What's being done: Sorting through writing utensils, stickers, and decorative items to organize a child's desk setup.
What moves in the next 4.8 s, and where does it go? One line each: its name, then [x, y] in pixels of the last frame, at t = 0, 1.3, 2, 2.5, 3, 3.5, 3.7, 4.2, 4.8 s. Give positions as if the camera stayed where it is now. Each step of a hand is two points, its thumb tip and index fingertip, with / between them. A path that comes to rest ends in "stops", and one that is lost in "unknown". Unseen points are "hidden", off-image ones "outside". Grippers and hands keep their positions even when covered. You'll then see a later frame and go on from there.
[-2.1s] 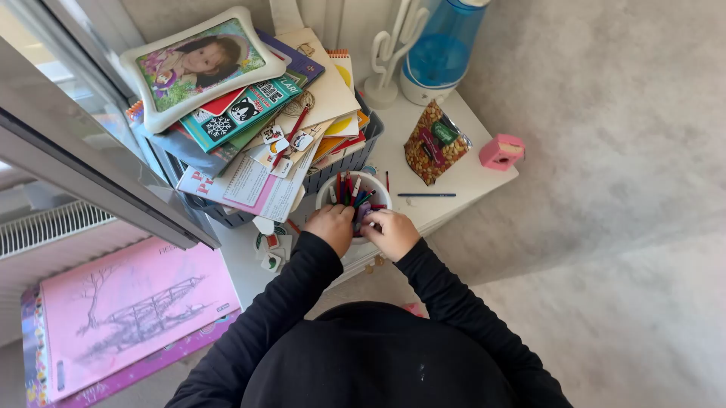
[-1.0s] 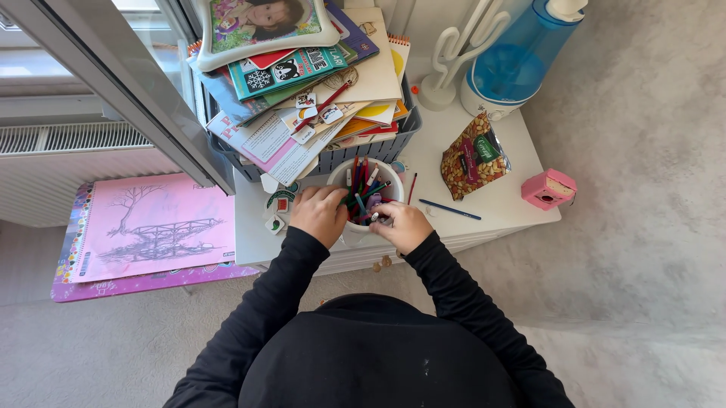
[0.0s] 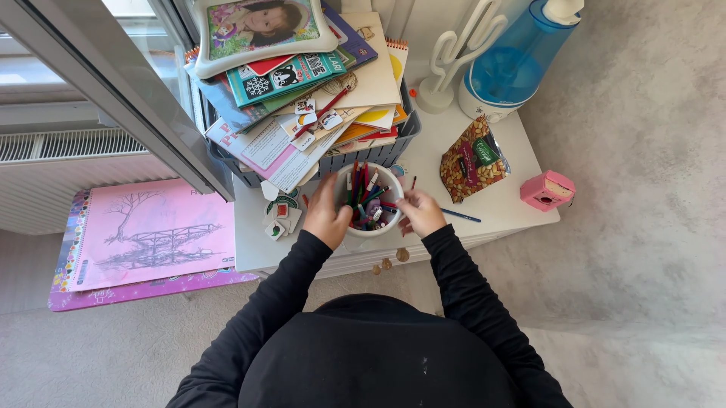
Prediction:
white plastic bucket with cartoon print: [368, 199] [401, 191] [414, 187] [441, 173] [465, 167] [445, 176] [446, 183] [377, 258] [322, 294]
left hand: [345, 208]/[333, 175] [346, 200]/[340, 183] [370, 225]/[358, 191] [374, 215]/[360, 183] [374, 215]/[367, 186] [385, 244]/[382, 203] [384, 242]/[381, 204] [348, 232]/[351, 228] [300, 265]/[304, 261]
right hand: [400, 198]/[403, 193] [366, 224]/[379, 217] [381, 220]/[392, 213] [409, 210]/[419, 205] [427, 201]/[441, 199] [473, 207]/[481, 198] [480, 212]/[486, 200] [411, 234]/[407, 232] [362, 235]/[361, 223]

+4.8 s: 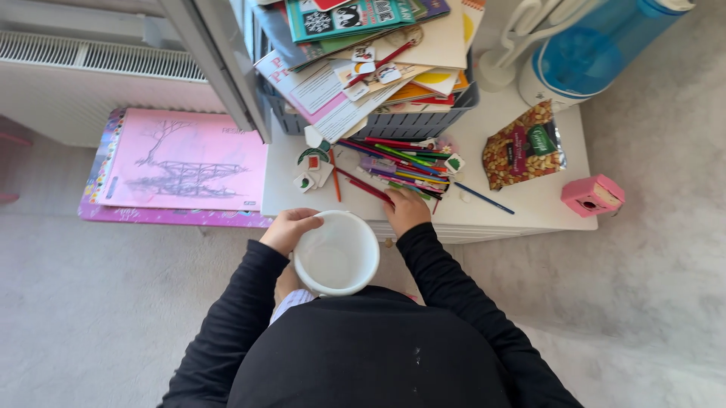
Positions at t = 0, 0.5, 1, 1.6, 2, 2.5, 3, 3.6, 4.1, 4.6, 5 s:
white plastic bucket with cartoon print: [336, 253] [332, 252] [341, 252] [333, 265] [323, 264] [323, 268] [304, 309] [233, 315] [249, 288] [270, 289] [276, 292]
dark red pencil: [361, 184] [363, 190] [344, 230] [265, 288] stops
orange pencil: [336, 176] [336, 176] [336, 176] [336, 176] [341, 179] [373, 245] [267, 280] stops
short red pencil: hidden hidden [386, 196] hidden hidden hidden [288, 323] [288, 323] [288, 323] [300, 308] [324, 284]
left hand: [319, 220]/[323, 217] [311, 222]/[317, 221] [312, 238]/[318, 227] [312, 238]/[318, 231] [302, 242]/[309, 232] [299, 250]/[309, 235] [274, 302]/[279, 283] [210, 335]/[202, 324] [233, 304]/[226, 298] [253, 301]/[247, 295] [260, 302]/[255, 296]
right hand: [386, 204]/[387, 191] [373, 204]/[378, 199] [367, 212]/[373, 205] [348, 206]/[350, 206] [339, 199]/[349, 200] [383, 246]/[386, 245] [354, 312]/[359, 314] [343, 314]/[345, 315] [305, 326]/[304, 318] [296, 323]/[298, 310] [327, 292]/[328, 291]

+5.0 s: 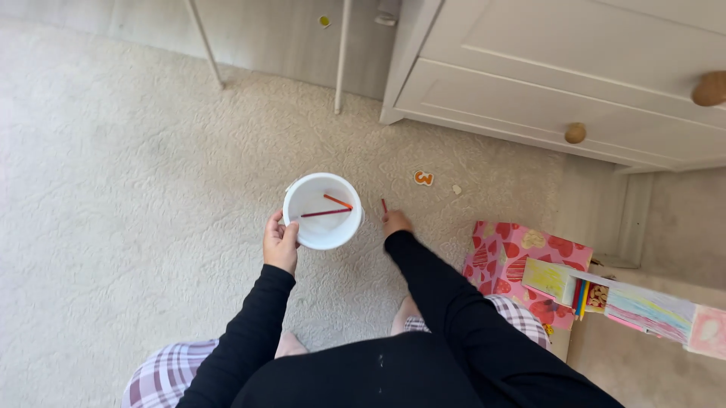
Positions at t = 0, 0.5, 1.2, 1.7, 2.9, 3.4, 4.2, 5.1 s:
white plastic bucket with cartoon print: [322, 211] [332, 211] [330, 205] [361, 199] hidden hidden hidden hidden
short red pencil: [385, 207] [401, 185] [385, 192] [523, 208] hidden hidden hidden hidden
orange number 3 sticker: [423, 178] [413, 176] [379, 182] [613, 252] hidden hidden hidden hidden
left hand: [295, 223]/[286, 210] [304, 221]/[296, 207] [296, 217]/[289, 199] [268, 191]/[273, 150] unknown
right hand: [386, 220]/[387, 218] [408, 191]/[406, 181] [379, 191]/[381, 193] [492, 223]/[515, 180] unknown

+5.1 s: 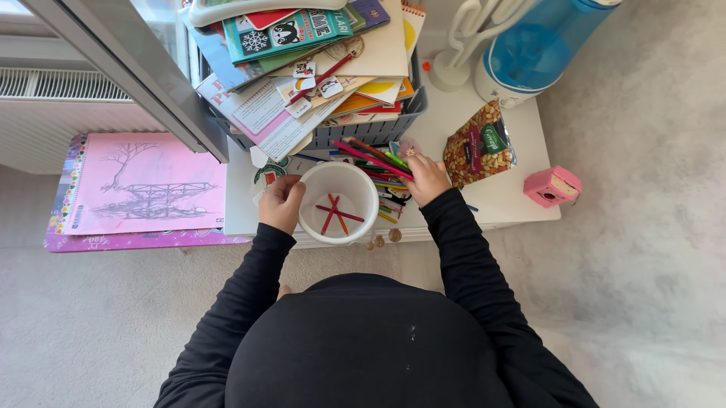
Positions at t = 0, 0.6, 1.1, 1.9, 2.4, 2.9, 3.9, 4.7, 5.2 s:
bunch of red, black and green pencils: [377, 159] [329, 160] [300, 137] [260, 146] [256, 149] [272, 156] [280, 160] [302, 156] [334, 176]
short blue pencil: hidden [340, 222] [340, 215] [326, 209] [326, 209] hidden hidden hidden hidden
pink marker with white cap: hidden hidden hidden [294, 179] [326, 185] [328, 210] [328, 210] [328, 210] hidden
dark purple pencil: hidden hidden hidden [232, 225] [250, 206] [279, 204] [290, 239] stops
lime green marker: [394, 160] [352, 199] [334, 163] [324, 164] [322, 163] [324, 169] [326, 182] [342, 208] [342, 208]
white sticker with green picture: hidden hidden hidden hidden hidden hidden [378, 157] [395, 167] [404, 172]
left hand: [300, 185]/[299, 182] [336, 144]/[354, 145] [303, 117]/[317, 125] [255, 130]/[264, 127] [250, 136]/[254, 128] [273, 144]/[274, 138] [288, 151]/[291, 131] [315, 162]/[321, 161] [346, 184]/[345, 180]
right hand: [402, 179]/[406, 164] [339, 189]/[326, 188] [326, 185]/[315, 181] [335, 201]/[335, 164] [366, 189]/[364, 187] [356, 195]/[343, 176] [346, 197]/[344, 184] [377, 174]/[372, 171] [418, 175]/[414, 172]

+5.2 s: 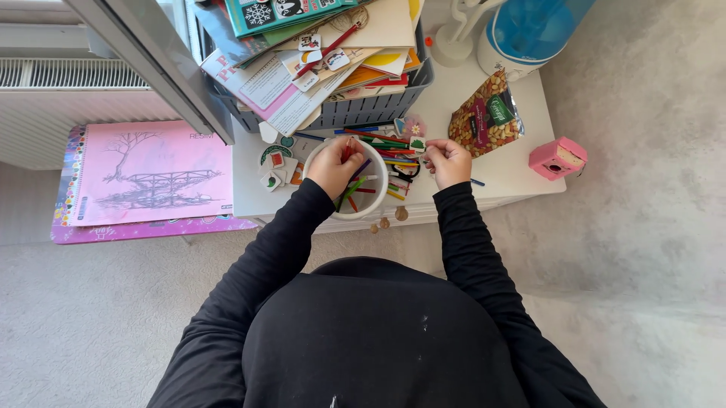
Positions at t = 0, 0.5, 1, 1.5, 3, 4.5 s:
bunch of red, black and green pencils: [349, 150] [365, 148] [365, 143] [368, 143] [324, 180] [324, 180]
bunch of multicolored markers and pencils: [389, 147] [384, 143] [374, 139] [384, 127] [399, 99] [376, 99]
left hand: [361, 157]/[360, 153] [364, 152]/[356, 129] [361, 149]/[356, 130] [354, 148]/[355, 132] [324, 152]/[328, 150] [316, 165]/[318, 168]
right hand: [430, 147]/[426, 144] [381, 166]/[388, 137] [378, 154]/[380, 130] [410, 135]/[404, 122] [391, 129]/[394, 109] [360, 116]/[362, 102]

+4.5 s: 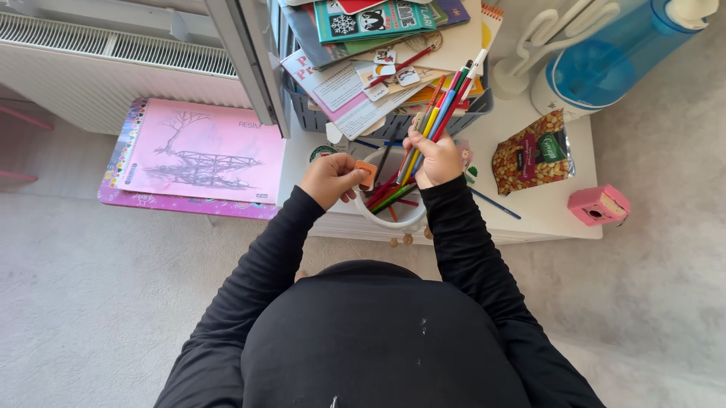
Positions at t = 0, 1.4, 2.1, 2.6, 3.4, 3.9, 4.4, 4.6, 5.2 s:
bunch of multicolored markers and pencils: [437, 119] [420, 142] [421, 139] [435, 142] [423, 138] [422, 143] [418, 140] [428, 141] [445, 141]
orange picture sticker: [365, 175] [367, 156] [367, 158] [331, 152] [345, 148] [345, 148] [345, 148] [345, 148] hidden
bunch of brown, yellow and red pencils: hidden hidden hidden hidden hidden [409, 131] [405, 131] [395, 131] [377, 141]
left hand: [363, 172]/[363, 175] [374, 170]/[373, 157] [362, 159]/[358, 161] [336, 154]/[336, 161] [419, 146]/[425, 135] [417, 146]/[421, 144] [410, 142]/[407, 142] [407, 140]/[407, 140] [382, 134]/[388, 136]
right hand: [412, 132]/[417, 118] [398, 162]/[398, 151] [400, 161]/[400, 147] [414, 154]/[414, 143] [405, 158]/[400, 147] [408, 163]/[399, 158] [407, 162]/[399, 157] [412, 158]/[401, 144] [424, 153]/[411, 148]

